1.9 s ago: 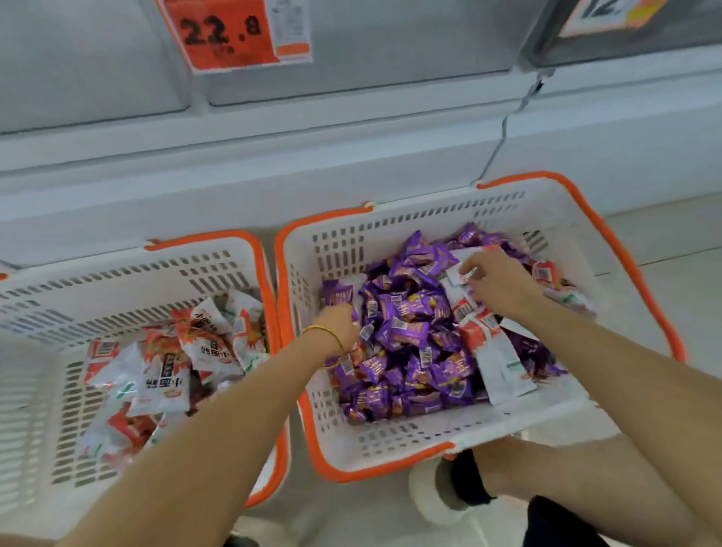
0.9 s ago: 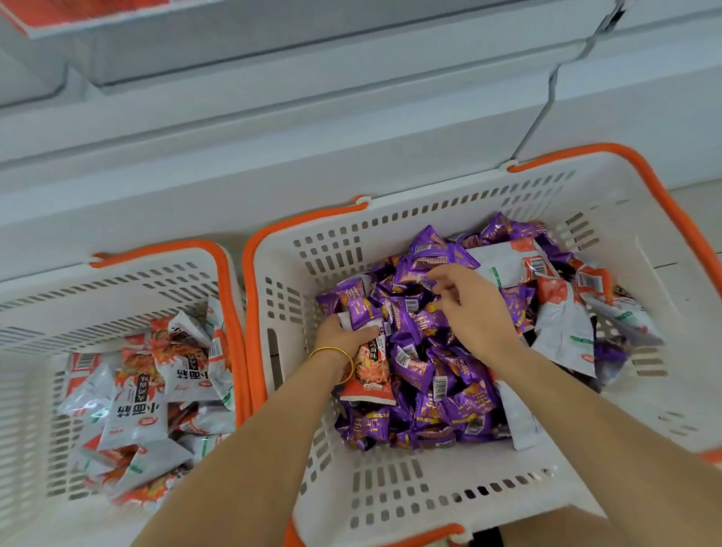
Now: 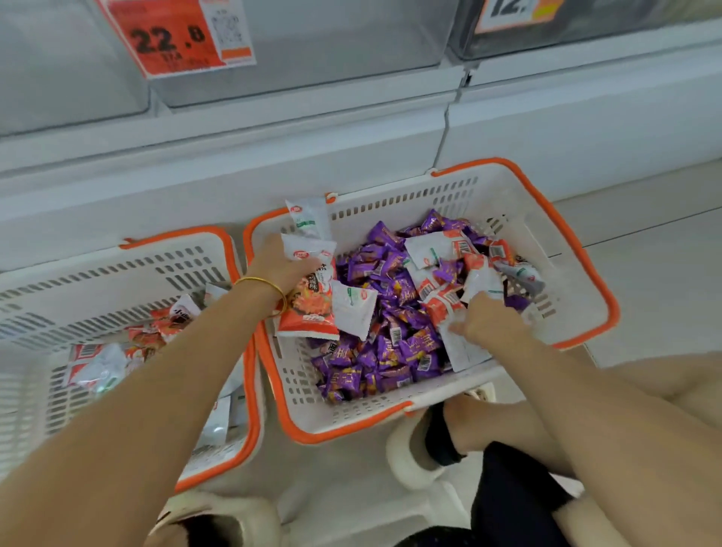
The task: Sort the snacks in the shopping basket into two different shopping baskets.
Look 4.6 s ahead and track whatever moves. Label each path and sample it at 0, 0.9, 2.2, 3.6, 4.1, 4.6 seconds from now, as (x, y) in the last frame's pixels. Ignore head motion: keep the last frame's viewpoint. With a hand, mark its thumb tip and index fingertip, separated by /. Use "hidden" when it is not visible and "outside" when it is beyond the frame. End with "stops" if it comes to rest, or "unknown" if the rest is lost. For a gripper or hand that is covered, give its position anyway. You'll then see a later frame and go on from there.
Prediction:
bunch of white and orange snack packets: (316, 284) (324, 264) (254, 280) hidden hidden hidden
bunch of white and orange snack packets: (453, 302) (436, 248) (357, 209) hidden hidden hidden
bunch of white and orange snack packets: hidden hidden hidden hidden (416, 251) (399, 270)
left hand: (319, 259)/(305, 242) (325, 238)/(317, 219) (245, 262)/(251, 257) (407, 286)/(410, 273) (437, 258)/(427, 248) (426, 256)/(423, 269)
right hand: (449, 324)/(477, 308) (421, 270)/(430, 261) (373, 242)/(384, 210) (477, 292)/(448, 270) (499, 261)/(507, 251) (436, 283)/(423, 274)

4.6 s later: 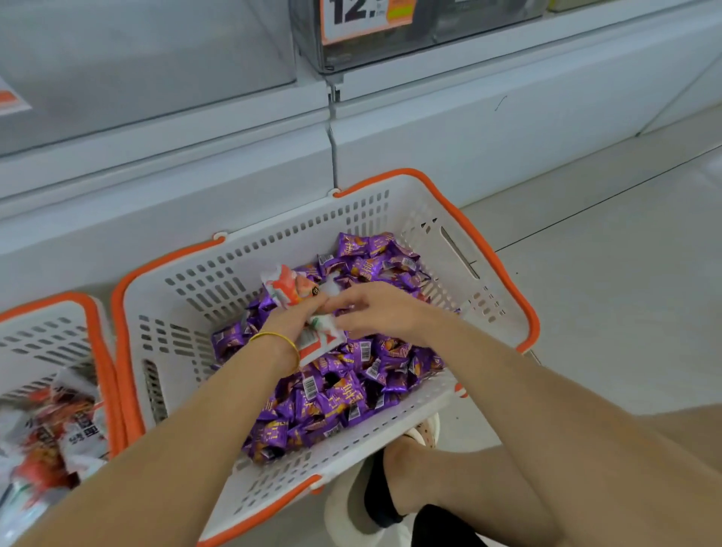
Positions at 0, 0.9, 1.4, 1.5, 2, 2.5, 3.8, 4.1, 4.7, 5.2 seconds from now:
bunch of white and orange snack packets: (305, 310) (214, 317) (86, 334) (23, 364) outside hidden hidden hidden hidden hidden
white and orange snack packet: hidden (436, 319) (348, 287) (249, 297) outside hidden hidden hidden hidden hidden
bunch of white and orange snack packets: hidden hidden hidden hidden hidden hidden (323, 298) (318, 306) (312, 331) (293, 312)
left hand: (331, 291)/(334, 304) (240, 308)/(238, 318) (108, 326)/(119, 331) (35, 357)/(54, 361) outside (226, 345)/(222, 316) (288, 314)/(283, 311) (271, 317)/(279, 309) (291, 312)/(282, 307) (281, 314)/(254, 261)
right hand: (338, 325)/(325, 315) (457, 328)/(442, 324) (339, 243)/(338, 241) (240, 259)/(245, 252) outside/(21, 422) (247, 350)/(232, 318) (318, 302)/(323, 270) (313, 310)/(313, 275) (307, 347)/(291, 312) (289, 343)/(250, 246)

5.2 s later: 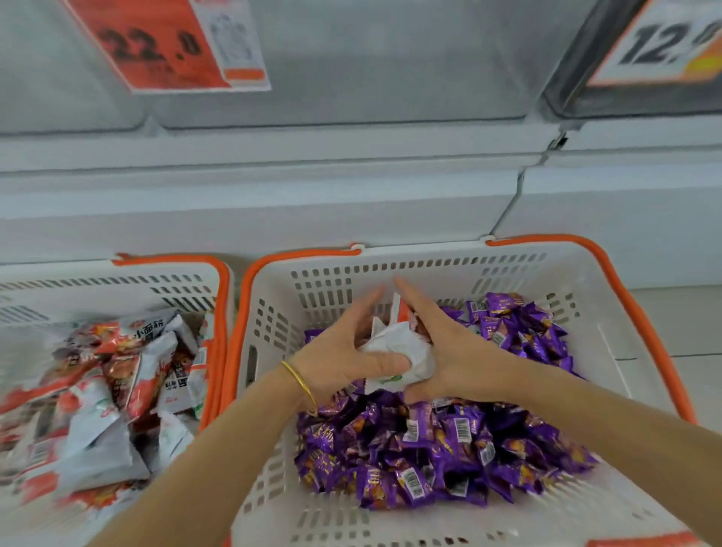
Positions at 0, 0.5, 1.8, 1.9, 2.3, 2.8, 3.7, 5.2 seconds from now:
bunch of white and orange snack packets: (398, 350) (230, 316) (144, 370) stops
white and orange snack packet: hidden hidden (372, 332) (382, 331) (406, 322) (261, 395) hidden hidden
left hand: (411, 368)/(386, 287) (138, 324)/(139, 293) (332, 392)/(328, 397) (335, 392)/(333, 395) (319, 367)/(325, 356) (225, 361)/(220, 337) (401, 466)/(430, 409) (369, 380)/(358, 363)
right hand: (399, 396)/(395, 274) (297, 315)/(331, 202) (384, 345)/(396, 348) (393, 341)/(408, 343) (413, 327)/(428, 336) (269, 384)/(288, 384) (501, 383)/(483, 355) (401, 392)/(430, 350)

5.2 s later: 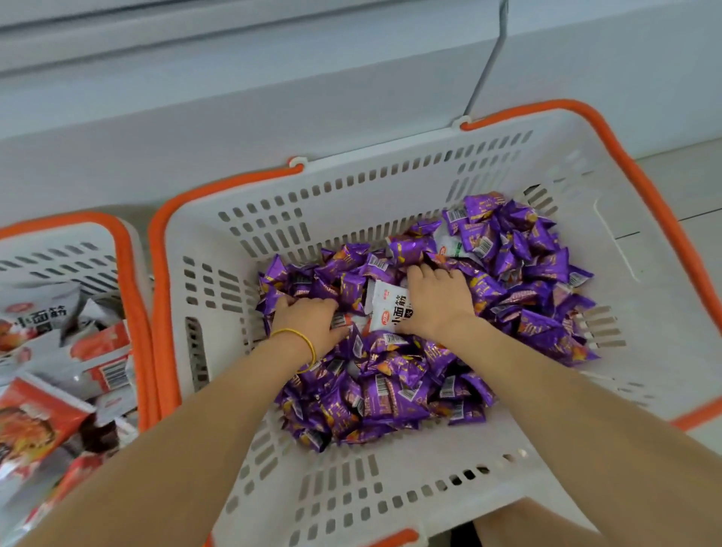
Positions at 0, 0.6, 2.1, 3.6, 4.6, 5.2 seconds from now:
white and orange snack packet: (387, 307) (450, 274) hidden hidden hidden hidden
white and orange snack packet: (352, 330) (395, 303) hidden hidden hidden hidden
white and orange snack packet: hidden hidden (402, 280) outside hidden hidden
white and orange snack packet: hidden hidden hidden hidden (488, 286) (459, 292)
left hand: (349, 321)/(334, 306) (400, 328)/(378, 316) (382, 282)/(387, 263) outside (403, 326)/(407, 293) (440, 358)/(435, 312)
right hand: (388, 326)/(411, 275) (435, 265)/(448, 250) (499, 257)/(479, 245) outside (435, 346)/(429, 304) (482, 289)/(488, 272)

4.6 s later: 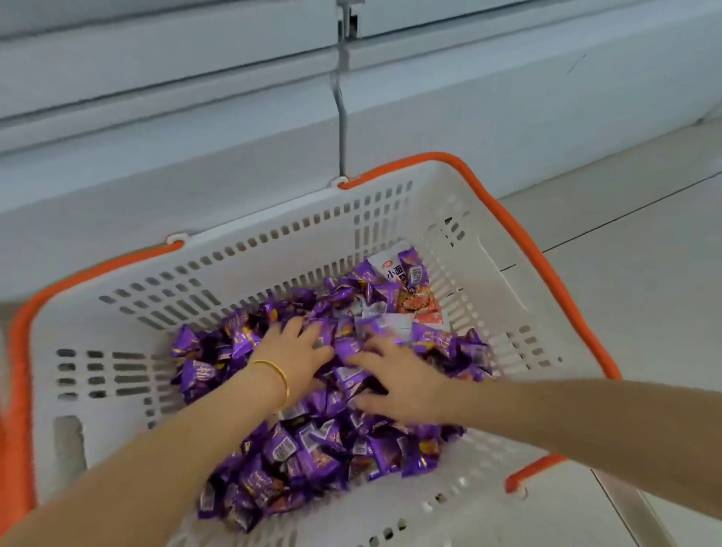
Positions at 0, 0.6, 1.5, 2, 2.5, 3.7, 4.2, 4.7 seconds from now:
white and orange snack packet: (400, 327) (384, 333) (322, 309) (298, 307) (289, 306) outside outside outside
white and orange snack packet: hidden hidden (377, 336) (389, 394) (395, 372) hidden hidden hidden
bunch of white and orange snack packets: (404, 282) (404, 282) (404, 282) (404, 282) (404, 282) (404, 282) (404, 282) (404, 325)
left hand: (325, 380)/(329, 343) (365, 408)/(361, 358) (320, 317)/(306, 297) (299, 315)/(287, 289) (284, 316)/(278, 294) outside (331, 326)/(327, 286) (373, 345)/(368, 305)
right hand: (353, 397)/(348, 352) (401, 328)/(407, 310) (377, 316)/(379, 295) (377, 353)/(380, 366) (388, 378)/(389, 319) (165, 392)/(178, 305) (420, 299)/(416, 269) (422, 295)/(410, 290)

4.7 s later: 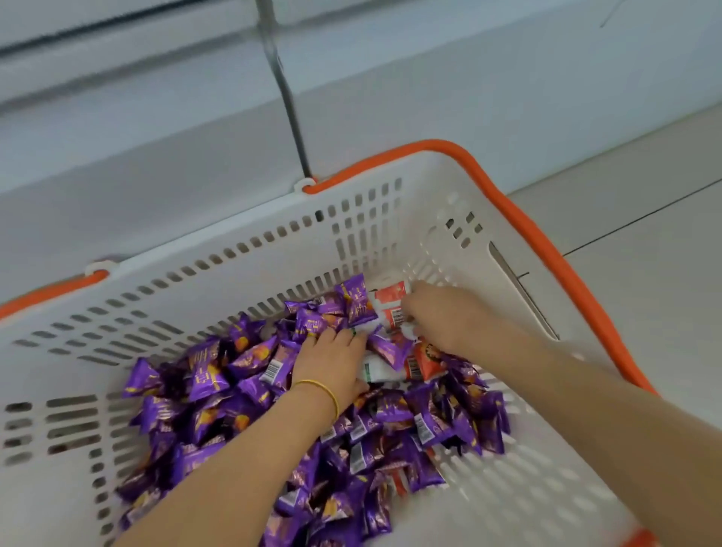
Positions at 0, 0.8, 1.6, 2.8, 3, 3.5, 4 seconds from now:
bunch of white and orange snack packets: (406, 344) (339, 365) (280, 327) (202, 341) (196, 342) (197, 346) (178, 357)
white and orange snack packet: hidden hidden (378, 329) (218, 405) (214, 403) (213, 409) (182, 461)
bunch of white and orange snack packets: (393, 483) (393, 483) (393, 483) (393, 483) (393, 483) (363, 468) (311, 436)
left hand: (367, 372)/(362, 324) (335, 373)/(322, 361) (269, 358)/(238, 335) (215, 398)/(216, 363) (206, 401)/(215, 359) (202, 411)/(211, 365) (122, 515)/(237, 388)
right hand: (423, 313)/(409, 306) (328, 295)/(336, 300) (382, 345)/(410, 323) (381, 437)/(382, 413) (385, 398)/(383, 391) (362, 474)/(396, 419) (372, 359)/(426, 381)

